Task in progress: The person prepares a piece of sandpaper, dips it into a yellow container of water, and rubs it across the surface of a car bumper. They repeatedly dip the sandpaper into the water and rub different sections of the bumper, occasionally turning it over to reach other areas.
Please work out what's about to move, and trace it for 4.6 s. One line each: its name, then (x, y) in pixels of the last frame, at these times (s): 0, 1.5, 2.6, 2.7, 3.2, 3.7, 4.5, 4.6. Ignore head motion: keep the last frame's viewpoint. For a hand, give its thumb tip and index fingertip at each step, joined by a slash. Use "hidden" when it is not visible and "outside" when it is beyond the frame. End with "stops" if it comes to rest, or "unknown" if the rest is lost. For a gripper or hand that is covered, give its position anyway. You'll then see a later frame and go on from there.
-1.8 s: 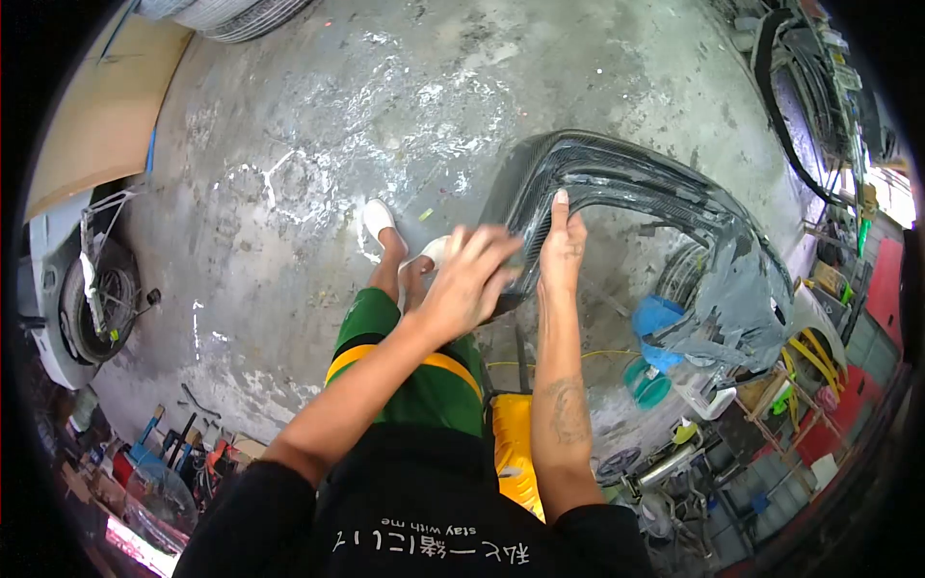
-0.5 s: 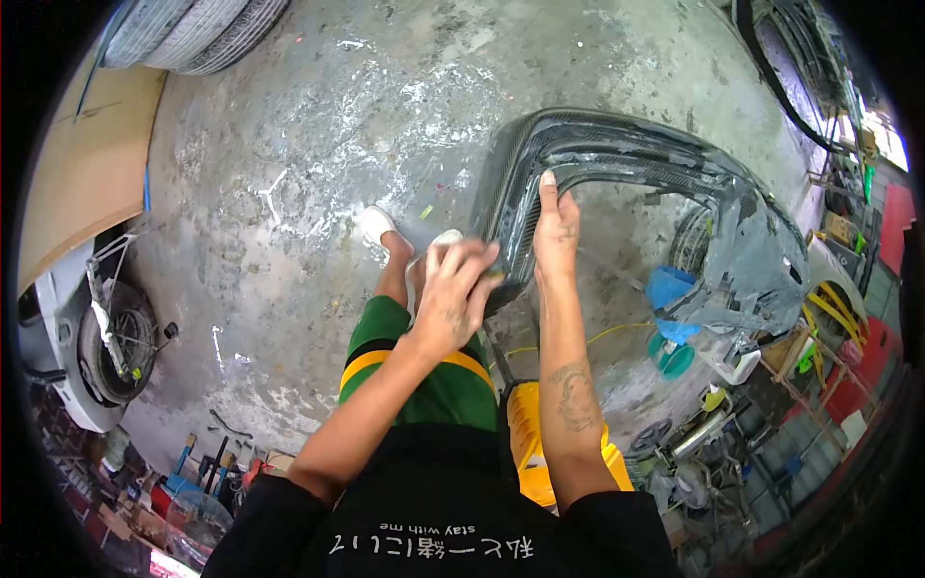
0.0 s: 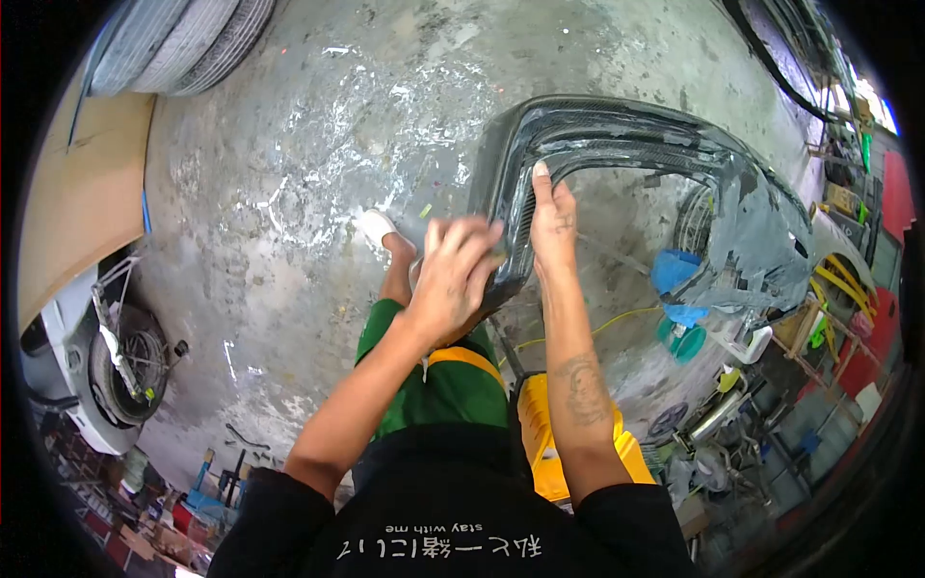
dark sandpaper block: (491, 251) (488, 271) (488, 267) (491, 280) (407, 252) (462, 278) (501, 227) (465, 179)
carbon-fibre car bumper: (679, 142) (675, 133) (658, 128) (657, 126) (637, 125) (657, 129) (645, 126) (636, 123)
left hand: (490, 257)/(502, 224) (496, 271)/(494, 240) (493, 278)/(489, 244) (493, 290)/(490, 257) (418, 255)/(406, 236) (469, 285)/(467, 247) (503, 240)/(503, 202) (473, 187)/(464, 161)
right hand: (545, 162)/(528, 183) (542, 162)/(531, 184) (545, 160)/(532, 173) (546, 160)/(534, 170) (509, 221)/(526, 214) (555, 165)/(540, 174) (554, 168)/(538, 173) (556, 167)/(545, 169)

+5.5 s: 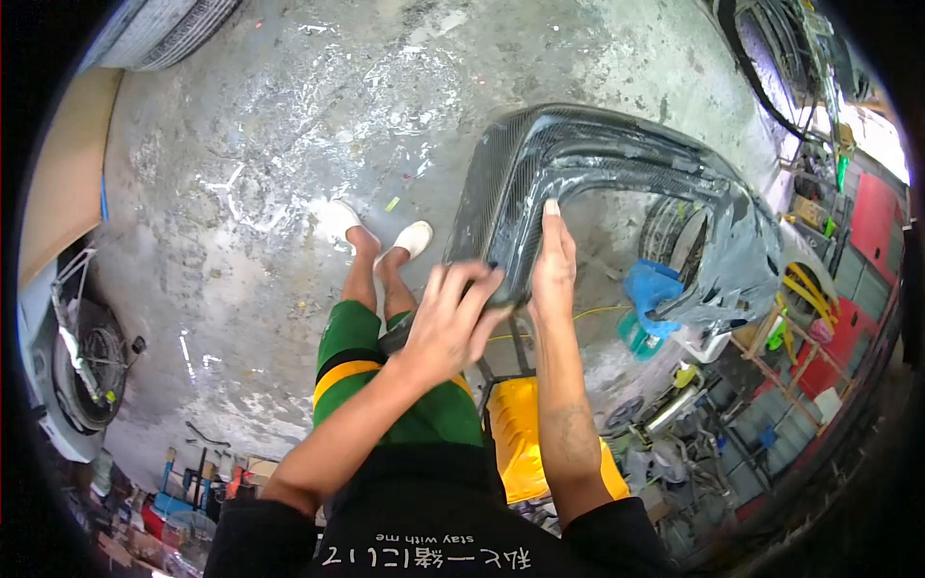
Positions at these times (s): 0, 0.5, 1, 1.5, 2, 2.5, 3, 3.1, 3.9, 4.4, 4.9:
dark sandpaper block: (490, 299) (490, 313) (377, 269) (412, 295) (507, 277) (502, 299) (496, 302) (504, 281) (460, 302) (463, 236) (250, 395)
carbon-fibre car bumper: (675, 159) (699, 171) (671, 162) (678, 169) (682, 172) (676, 170) (674, 172) (674, 170) (668, 166) (659, 164) (693, 220)
left hand: (496, 304)/(498, 262) (498, 301)/(506, 269) (391, 263)/(382, 244) (425, 295)/(411, 274) (517, 280)/(500, 261) (518, 289)/(500, 273) (512, 296)/(491, 281) (518, 280)/(496, 263) (487, 295)/(455, 282) (474, 242)/(443, 238) (256, 385)/(248, 391)
right hand: (560, 204)/(531, 200) (546, 191)/(520, 206) (553, 189)/(521, 196) (541, 183)/(522, 186) (539, 177)/(520, 177) (539, 183)/(516, 187) (535, 184)/(513, 184) (534, 185)/(511, 183) (537, 187)/(515, 185) (537, 193)/(514, 194) (462, 350)/(491, 306)

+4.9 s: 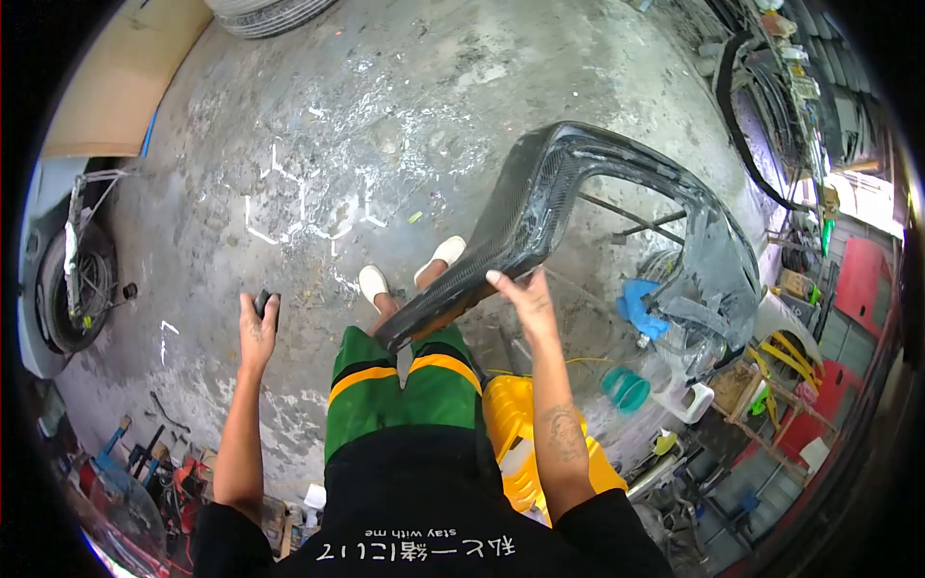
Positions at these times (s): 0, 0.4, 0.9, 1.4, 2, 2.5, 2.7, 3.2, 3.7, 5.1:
dark sandpaper block: (264, 303) (327, 280) (403, 297) (354, 294) (370, 277) (304, 307) (275, 323) (293, 303) (294, 301) (307, 321)
carbon-fibre car bumper: (669, 179) (716, 203) (709, 203) (692, 181) (692, 181) (696, 180) (690, 174) (683, 174) (693, 180) (676, 178)
left hand: (276, 293)/(263, 300) (339, 272)/(326, 273) (426, 281)/(410, 269) (372, 274)/(365, 261) (380, 263)/(377, 249) (304, 294)/(305, 274) (273, 314)/(274, 296) (299, 297)/(298, 280) (298, 292)/(296, 277) (313, 315)/(307, 297)
right hand: (495, 270)/(518, 250) (530, 365)/(554, 340) (512, 289)/(539, 270) (536, 442)/(525, 440) (546, 448)/(542, 446) (578, 253)/(606, 212) (561, 274)/(580, 229) (492, 350)/(488, 316) (463, 365)/(453, 339) (512, 243)/(534, 234)

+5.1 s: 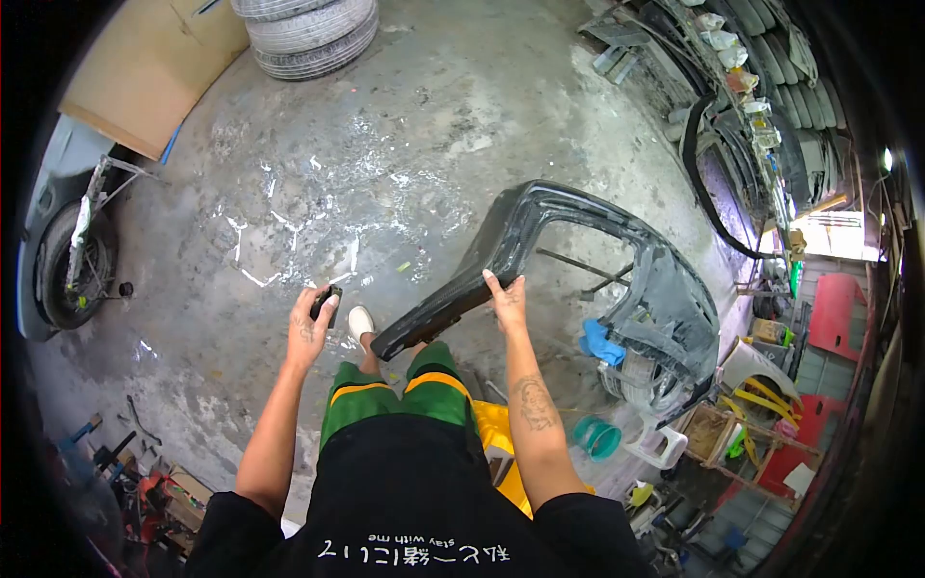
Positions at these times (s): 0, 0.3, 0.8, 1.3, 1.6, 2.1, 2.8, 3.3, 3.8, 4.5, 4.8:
dark sandpaper block: (327, 303) (367, 283) (434, 257) (493, 209) (500, 204) (506, 207) (502, 250) (500, 250) (514, 218) (500, 253) (500, 253)
carbon-fibre car bumper: (627, 227) (615, 223) (605, 224) (607, 236) (607, 246) (605, 249) (604, 245) stops
left hand: (334, 297)/(329, 286) (377, 283)/(369, 269) (444, 257)/(437, 243) (501, 211)/(496, 199) (507, 207)/(504, 192) (507, 210)/(512, 194) (505, 249)/(500, 244) (506, 244)/(502, 244) (513, 227)/(510, 226) (506, 244)/(502, 246) (505, 249)/(501, 249)
right hand: (486, 268)/(503, 265) (482, 269)/(499, 266) (482, 273)/(496, 274) (481, 283)/(494, 285) (498, 276)/(511, 275) (533, 213)/(523, 222) (534, 219)/(524, 229) stops

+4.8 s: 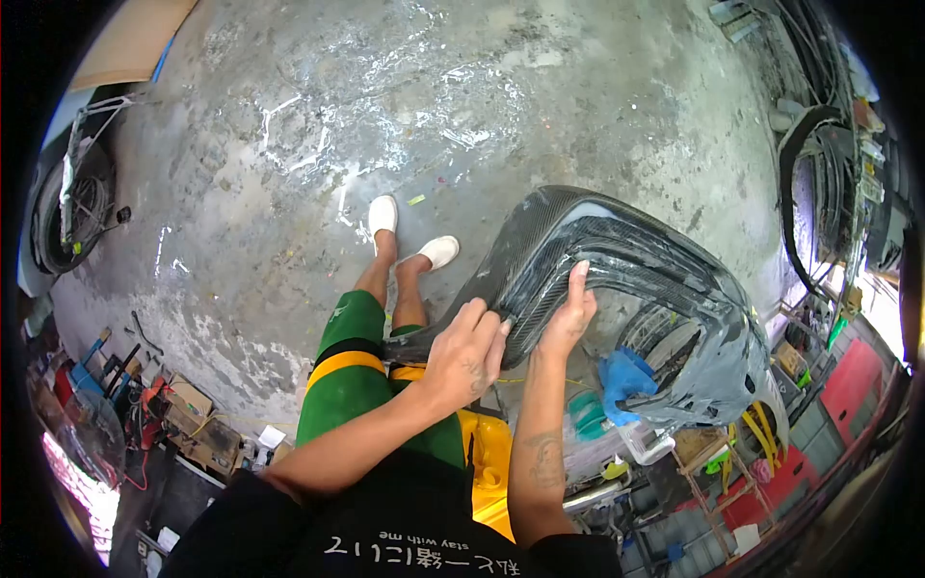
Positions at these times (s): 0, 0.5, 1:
dark sandpaper block: (502, 319) (550, 256) (502, 322)
left hand: (513, 312)/(506, 311) (539, 277)/(533, 277) (515, 315)/(510, 311)

